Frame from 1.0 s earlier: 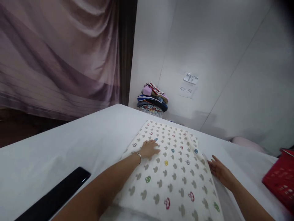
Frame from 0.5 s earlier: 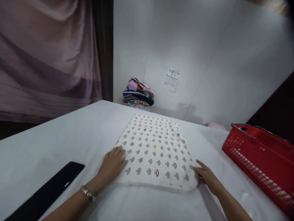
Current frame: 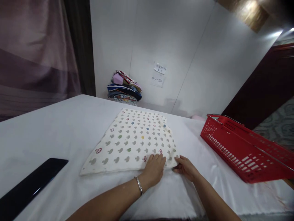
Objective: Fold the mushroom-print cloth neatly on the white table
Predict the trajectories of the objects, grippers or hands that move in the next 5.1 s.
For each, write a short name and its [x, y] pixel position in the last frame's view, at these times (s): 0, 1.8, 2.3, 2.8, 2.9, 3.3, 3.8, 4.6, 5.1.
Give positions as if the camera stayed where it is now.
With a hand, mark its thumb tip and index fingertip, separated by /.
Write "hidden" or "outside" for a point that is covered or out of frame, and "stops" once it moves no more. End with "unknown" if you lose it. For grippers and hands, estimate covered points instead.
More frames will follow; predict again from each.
white mushroom-print cloth: [138, 140] [132, 159] [132, 130] [163, 96] [160, 109] [151, 142] [153, 147] [157, 142] [155, 142]
right hand: [174, 158]/[174, 158] [188, 144]/[185, 137] [200, 114]/[200, 112] [215, 101]/[217, 97] [207, 115]/[207, 111] [195, 158]/[192, 155] [192, 168]/[195, 162] [199, 156]/[197, 155] [200, 161]/[198, 159]

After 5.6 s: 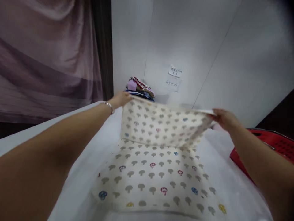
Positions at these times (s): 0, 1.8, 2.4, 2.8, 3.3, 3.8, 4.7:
white mushroom-print cloth: [158, 150] [161, 161] [160, 157] [162, 159] [161, 159] [162, 157] [161, 155]
left hand: [134, 97]/[131, 100] [102, 183]/[108, 179] [131, 189]/[144, 181] [114, 191]/[126, 187] [139, 191]/[150, 186] [157, 186]/[159, 187] [168, 198]/[168, 193]
right hand: [212, 111]/[213, 110] [229, 202]/[225, 198] [219, 203]/[213, 188] [225, 206]/[217, 196] [223, 206]/[219, 194] [185, 201]/[178, 194] [184, 190]/[178, 184]

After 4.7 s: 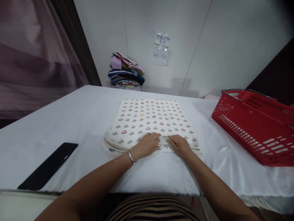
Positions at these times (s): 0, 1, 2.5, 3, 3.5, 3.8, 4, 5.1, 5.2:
white mushroom-print cloth: [151, 121] [152, 123] [148, 122] [144, 122] stops
left hand: [158, 146]/[158, 144] [162, 145]/[162, 146] [159, 148]/[162, 149] [159, 148]/[162, 150] [159, 148]/[163, 149] [161, 146]/[162, 147] stops
right hand: [170, 140]/[166, 138] [171, 146]/[165, 141] [181, 149]/[175, 146] [198, 145]/[200, 150] [200, 143]/[201, 145] [201, 142]/[201, 142] [196, 148]/[194, 149] [186, 147]/[186, 148] [186, 146]/[185, 148]

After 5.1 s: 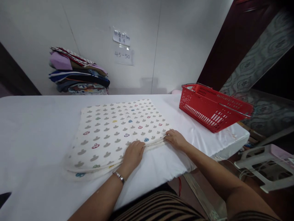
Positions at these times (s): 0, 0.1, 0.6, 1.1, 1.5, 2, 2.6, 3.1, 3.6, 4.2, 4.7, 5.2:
right hand: [165, 139]/[165, 140] [165, 139]/[165, 140] [170, 140]/[167, 141] [164, 141]/[162, 142] [167, 140]/[163, 142] [168, 143]/[166, 145] [161, 145]/[159, 146] [165, 146]/[162, 145] [174, 134]/[177, 136] [172, 135]/[176, 136] [173, 134]/[176, 136] [173, 138]/[177, 138]

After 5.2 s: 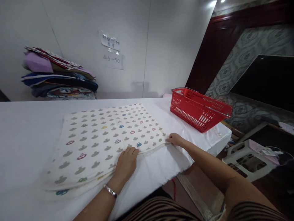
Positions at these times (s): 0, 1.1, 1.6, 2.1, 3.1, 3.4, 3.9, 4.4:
white mushroom-print cloth: [108, 136] [128, 133] [127, 136] [126, 137] [127, 136] [126, 137] stops
left hand: [132, 156]/[139, 153] [116, 169]/[120, 168] [65, 195]/[75, 188] [37, 211]/[33, 200] [54, 198]/[48, 203] [49, 203]/[41, 210] [55, 200]/[46, 197] [48, 209]/[38, 199]

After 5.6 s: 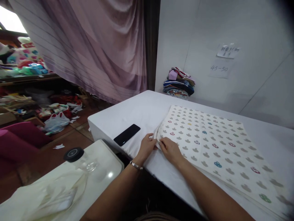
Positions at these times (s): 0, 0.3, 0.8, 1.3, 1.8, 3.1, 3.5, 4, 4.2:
white mushroom-print cloth: [211, 139] [211, 139] [211, 140] [210, 140] [209, 141] [207, 140] [207, 139] stops
left hand: [157, 141]/[155, 135] [157, 141]/[156, 137] [156, 141]/[155, 136] [157, 137]/[154, 135] [156, 139]/[154, 132] [172, 148]/[174, 150] [184, 153]/[184, 158] [180, 156]/[183, 160] [182, 155]/[183, 158]
right hand: [160, 143]/[159, 144] [160, 143]/[158, 144] [158, 147]/[157, 145] [160, 147]/[157, 146] [179, 156]/[173, 154] [193, 156]/[190, 160] [193, 157]/[189, 158] [196, 162]/[190, 159] [201, 165]/[193, 162]

